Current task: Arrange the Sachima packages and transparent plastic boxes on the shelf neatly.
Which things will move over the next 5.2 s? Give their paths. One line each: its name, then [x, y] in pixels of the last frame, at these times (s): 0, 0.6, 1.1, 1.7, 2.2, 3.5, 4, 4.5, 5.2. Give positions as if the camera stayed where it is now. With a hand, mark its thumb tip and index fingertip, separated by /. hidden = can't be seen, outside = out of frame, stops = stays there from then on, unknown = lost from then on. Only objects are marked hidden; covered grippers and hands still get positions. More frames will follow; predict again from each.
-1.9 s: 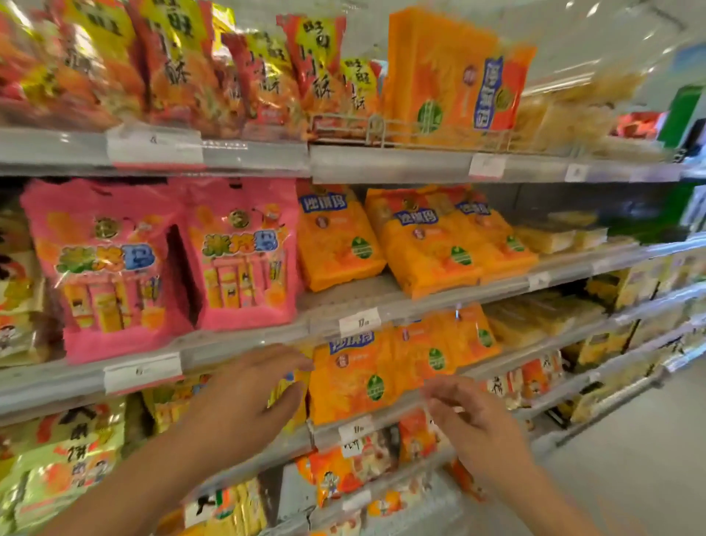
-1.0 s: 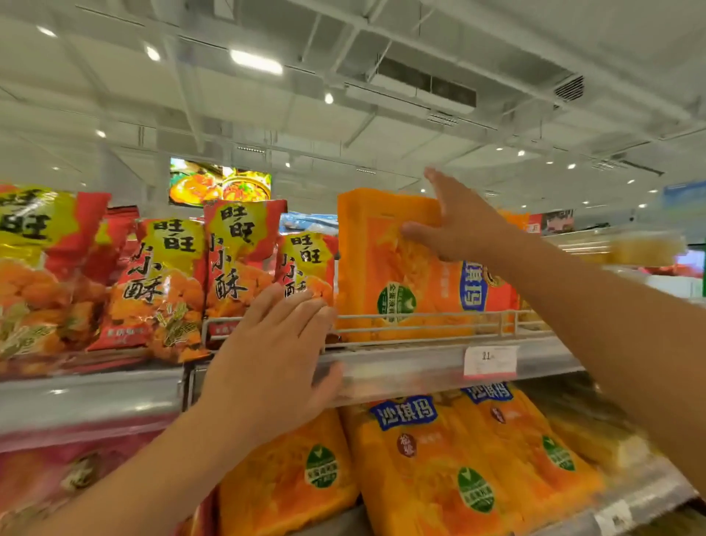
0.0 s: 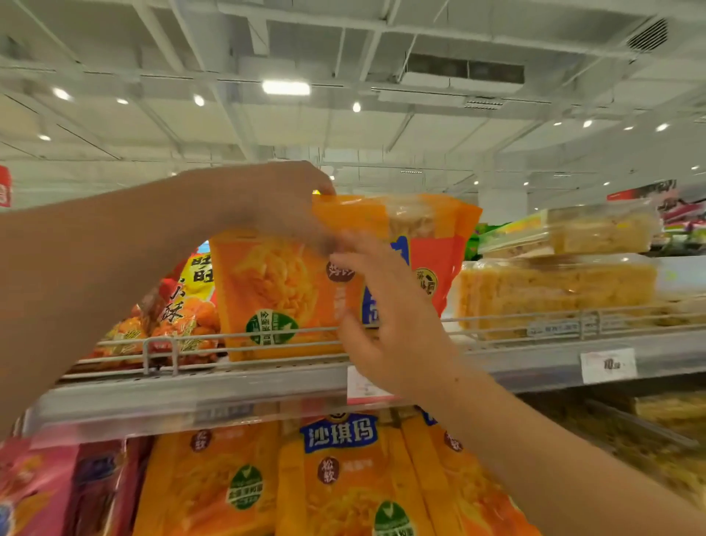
orange Sachima bag: [336, 276] [227, 204] outside outside [178, 505] outside stops
left hand: [341, 247]/[333, 192] [166, 187]/[183, 192] outside outside [158, 487]/[143, 459] [271, 377]/[270, 323] [300, 366]/[274, 337] [296, 362]/[273, 331] [296, 362]/[265, 300]
right hand: [341, 307]/[331, 257] [293, 262]/[339, 227] outside outside/[220, 506] [232, 442]/[229, 442] [301, 439]/[294, 403] [381, 346]/[379, 324] [344, 286]/[348, 245] [317, 309]/[316, 270]

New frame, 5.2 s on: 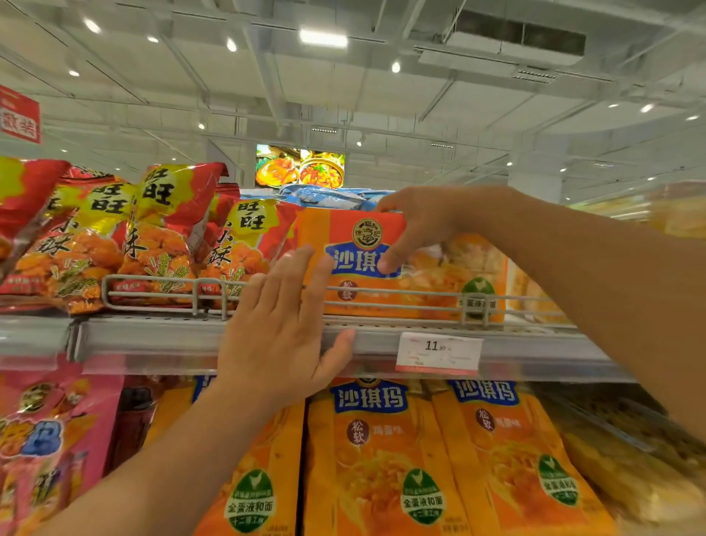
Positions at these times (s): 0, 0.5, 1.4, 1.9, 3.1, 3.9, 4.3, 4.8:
wide orange Sachima pack: [399, 265] [391, 262] [328, 262] stops
left hand: [347, 321]/[319, 254] [346, 323]/[325, 255] [588, 368]/[563, 321] [608, 343]/[566, 308] outside outside stops
right hand: [372, 270]/[367, 229] [380, 266]/[381, 205] outside/[677, 345] outside/[679, 308] outside outside outside outside

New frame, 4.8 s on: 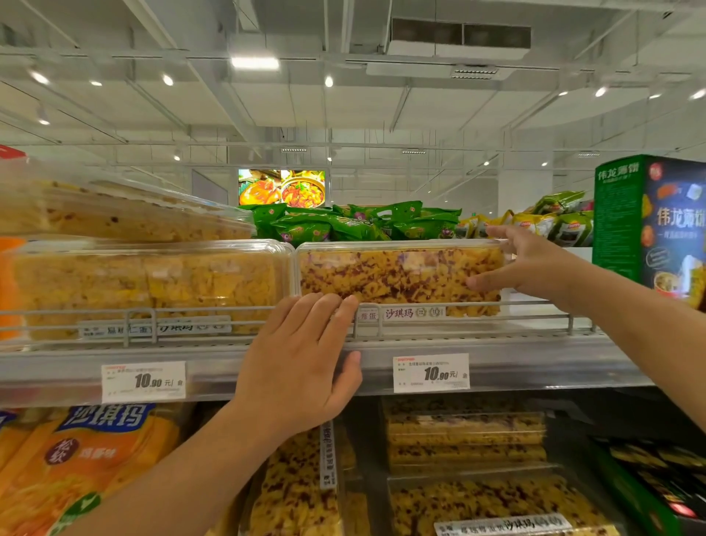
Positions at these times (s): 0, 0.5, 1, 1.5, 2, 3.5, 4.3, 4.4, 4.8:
clear box of cranberry Sachima: [121, 208] [121, 208] [89, 206] [82, 204] [167, 224] [442, 243] [401, 288] stops
left hand: [356, 350]/[346, 302] [326, 377]/[332, 317] [58, 395]/[95, 342] [15, 279]/[38, 291] [60, 208]/[165, 214] [410, 227]/[415, 177] [376, 256]/[378, 233] [371, 258]/[375, 239] [369, 257]/[363, 231]
right hand: [469, 282]/[478, 231] [386, 281]/[377, 233] [58, 258]/[74, 147] [51, 244]/[39, 166] [175, 267]/[103, 199] [556, 240]/[572, 214] [505, 264]/[503, 282] [505, 252]/[502, 287] [502, 254]/[502, 272]

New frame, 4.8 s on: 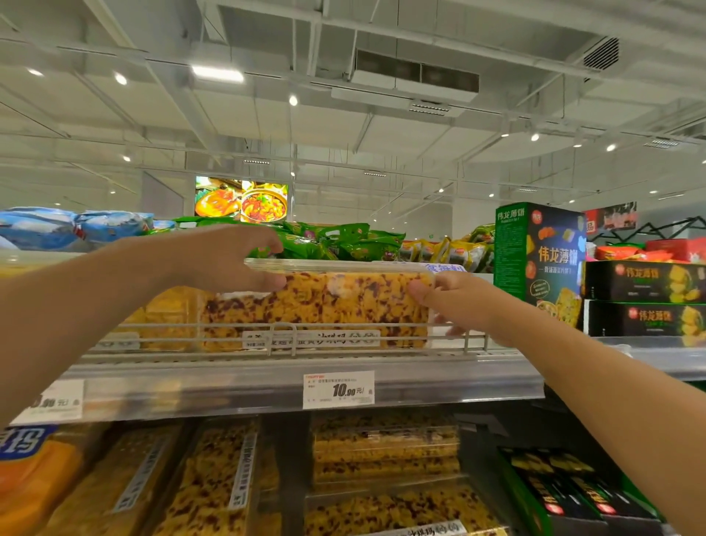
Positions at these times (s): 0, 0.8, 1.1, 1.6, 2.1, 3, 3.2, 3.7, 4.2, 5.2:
clear box of cranberry Sachima: hidden hidden hidden [420, 319] [420, 296] hidden hidden hidden hidden hidden
clear box of cranberry Sachima: [212, 481] [212, 481] [212, 481] [212, 481] [212, 481] [212, 481] [212, 481] [212, 481] [212, 481] [210, 504]
left hand: [286, 279]/[287, 254] [290, 288]/[302, 255] [287, 287]/[300, 258] [317, 292]/[322, 254] [316, 297]/[328, 255] [327, 302]/[314, 253] [323, 303]/[318, 248] [312, 365]/[288, 313] [281, 377]/[258, 326] outside
right hand: [408, 281]/[414, 296] [394, 303]/[390, 316] [392, 299]/[390, 310] [425, 307]/[439, 321] [428, 320]/[419, 298] [427, 330]/[405, 305] [427, 331]/[405, 306] [433, 323]/[426, 308] [444, 348]/[443, 317] [222, 509]/[236, 528]

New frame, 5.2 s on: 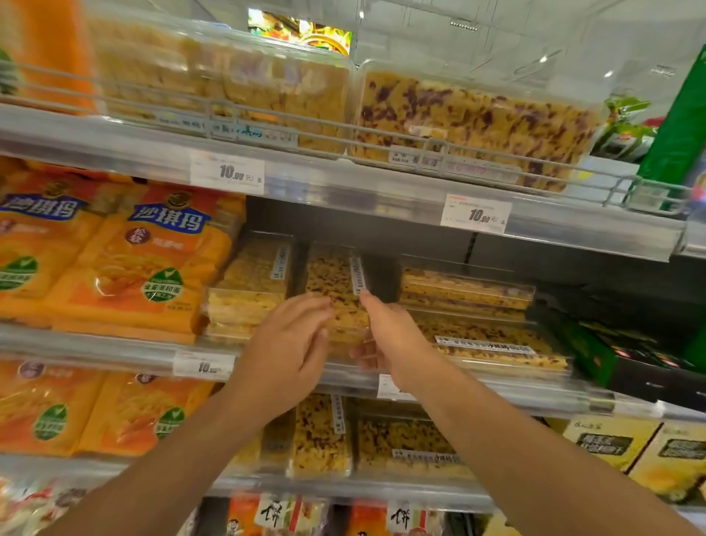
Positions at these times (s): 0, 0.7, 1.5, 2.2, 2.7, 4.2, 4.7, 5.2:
clear box of cranberry Sachima: [334, 293] [347, 289] [472, 294] [484, 306] [495, 311] stops
clear box of plain Sachima: [252, 279] [252, 279] [252, 279] [252, 279] [252, 279] [252, 278] [259, 273] [277, 275]
left hand: [326, 328]/[336, 308] [341, 311]/[311, 297] [410, 268]/[416, 236] [419, 314]/[408, 270] [429, 322]/[412, 269] [244, 289]/[251, 329] [238, 280]/[237, 285] [195, 287]/[203, 262]
right hand: [357, 291]/[361, 308] [359, 330]/[366, 322] [561, 302]/[564, 294] [577, 317]/[570, 282] [586, 320]/[577, 279] [260, 314]/[246, 281] [260, 303]/[260, 265] [329, 263]/[320, 224]

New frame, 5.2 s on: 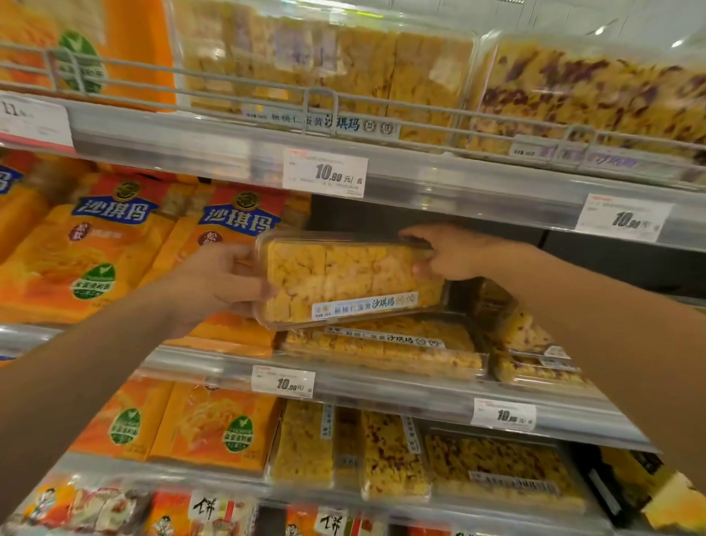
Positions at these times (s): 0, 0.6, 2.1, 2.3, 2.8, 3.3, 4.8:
clear box of plain Sachima: [351, 282] [388, 285] [382, 287] stops
clear box of cranberry Sachima: [395, 455] [395, 455] [395, 455] [395, 455] [395, 455] [395, 455] [504, 451]
left hand: [278, 300]/[283, 271] [291, 289]/[299, 252] [302, 388]/[315, 352] [321, 419]/[343, 376] outside/[398, 507] [406, 466]/[369, 471] [443, 451]/[428, 429]
right hand: [409, 269]/[396, 225] [443, 295]/[436, 252] [442, 366]/[431, 280] [440, 443]/[408, 382] [451, 502]/[427, 450] outside/[485, 508] [581, 469]/[581, 442]

